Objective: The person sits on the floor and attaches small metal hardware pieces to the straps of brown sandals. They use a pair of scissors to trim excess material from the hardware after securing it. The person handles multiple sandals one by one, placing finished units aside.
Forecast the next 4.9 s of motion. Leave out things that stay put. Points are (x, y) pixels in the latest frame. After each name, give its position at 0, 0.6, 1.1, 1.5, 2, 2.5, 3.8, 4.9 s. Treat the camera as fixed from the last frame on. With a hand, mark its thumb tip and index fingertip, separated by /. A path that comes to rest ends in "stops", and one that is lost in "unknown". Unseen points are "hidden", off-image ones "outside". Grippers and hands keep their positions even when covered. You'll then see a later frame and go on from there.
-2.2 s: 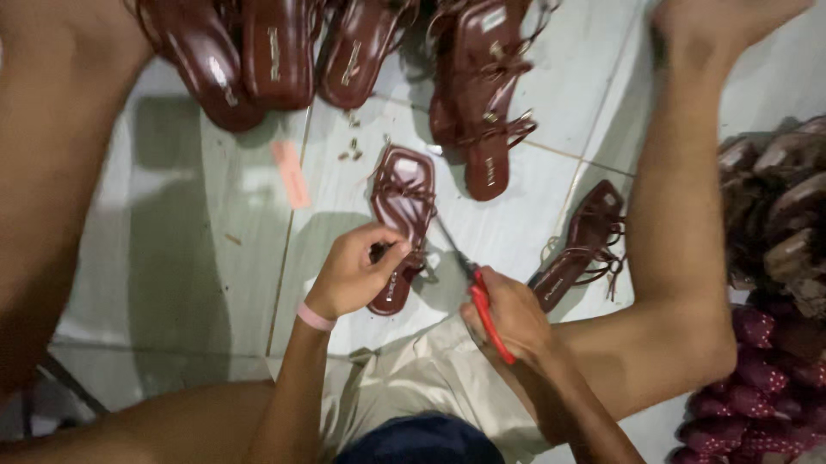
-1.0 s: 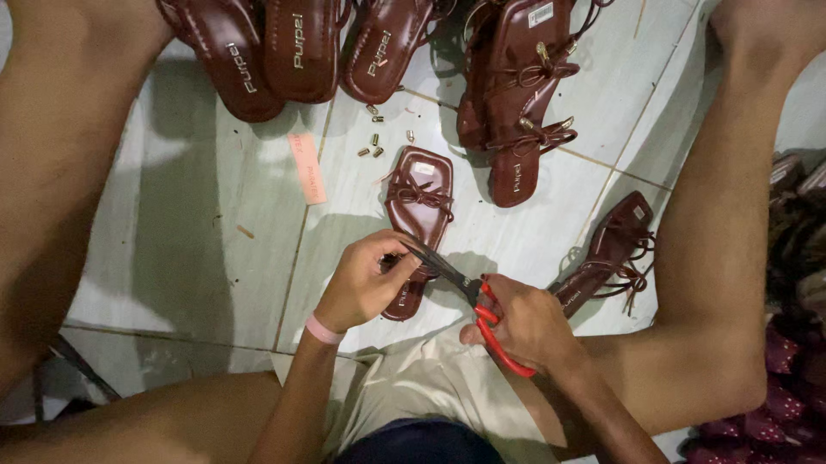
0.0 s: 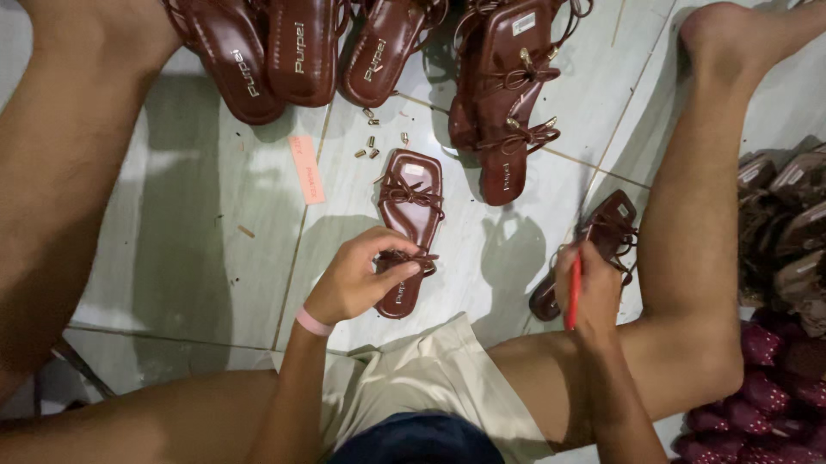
brown strappy sandal: (408, 229) (347, 262) (227, 312) (259, 379) outside outside outside outside
red-handled scissors: (578, 258) (551, 210) (526, 226) stops
left hand: (412, 263)/(413, 249) (372, 300)/(371, 276) (272, 367)/(265, 338) (286, 417)/(277, 389) outside outside outside outside
right hand: (560, 248)/(565, 259) (525, 243)/(547, 234) (435, 253)/(443, 249) (414, 310)/(421, 297) outside outside outside outside

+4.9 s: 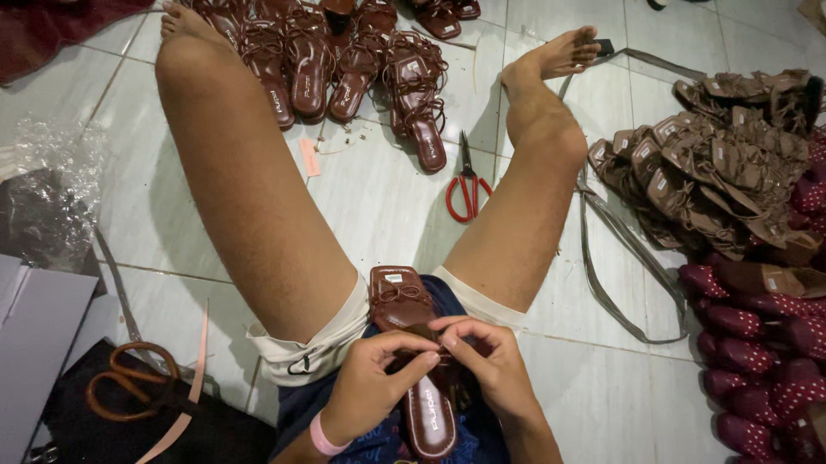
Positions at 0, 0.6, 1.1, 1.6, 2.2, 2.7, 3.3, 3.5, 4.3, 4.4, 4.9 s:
brown strappy sandal: (414, 354) (416, 353) (421, 356) (496, 342) (594, 309) (503, 304) (511, 250) (521, 245) (523, 196) (491, 206) (503, 169)
left hand: (433, 362)/(437, 347) (435, 361)/(435, 349) (446, 370)/(434, 348) (424, 381)/(426, 344) (324, 245)/(335, 246) (440, 436)/(467, 417) (336, 137)/(327, 125) (347, 137)/(343, 128) (348, 119)/(341, 107) (355, 110)/(351, 93) (352, 119)/(353, 115)
right hand: (450, 338)/(440, 344) (455, 344)/(442, 346) (458, 358)/(454, 357) (544, 310)/(540, 316) (647, 290)/(637, 290) (555, 277)/(538, 286) (524, 171)/(515, 174) (538, 53)/(528, 64) (590, 33)/(568, 60) (586, 33)/(564, 63) (557, 84)/(546, 96)

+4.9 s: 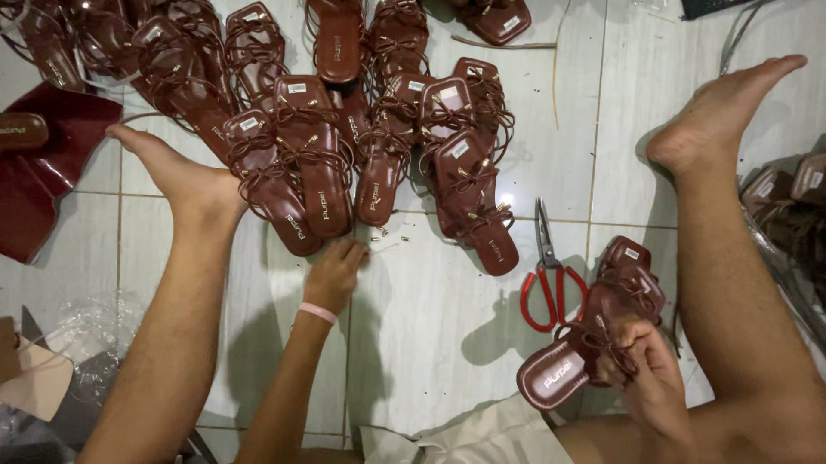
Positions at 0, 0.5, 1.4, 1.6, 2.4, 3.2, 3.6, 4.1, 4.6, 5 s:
brown strappy sandal: (591, 338) (561, 346) (544, 343) (544, 344) (509, 460) outside outside outside outside outside
left hand: (365, 257)/(366, 250) (367, 258)/(377, 239) (379, 256)/(382, 245) (375, 262)/(381, 249) (403, 343)/(406, 333) (470, 416)/(478, 404) outside outside outside outside
right hand: (715, 208)/(686, 194) (583, 345)/(576, 349) (563, 336)/(557, 344) (562, 338)/(557, 346) (516, 451)/(517, 448) outside outside outside outside outside

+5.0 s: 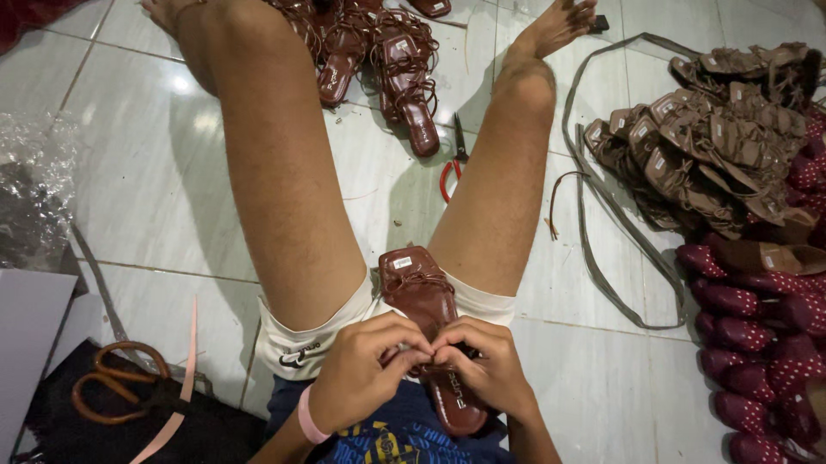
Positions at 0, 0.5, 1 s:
right hand: (437, 350)/(439, 346) (435, 356)/(441, 351) (427, 367)/(439, 353)

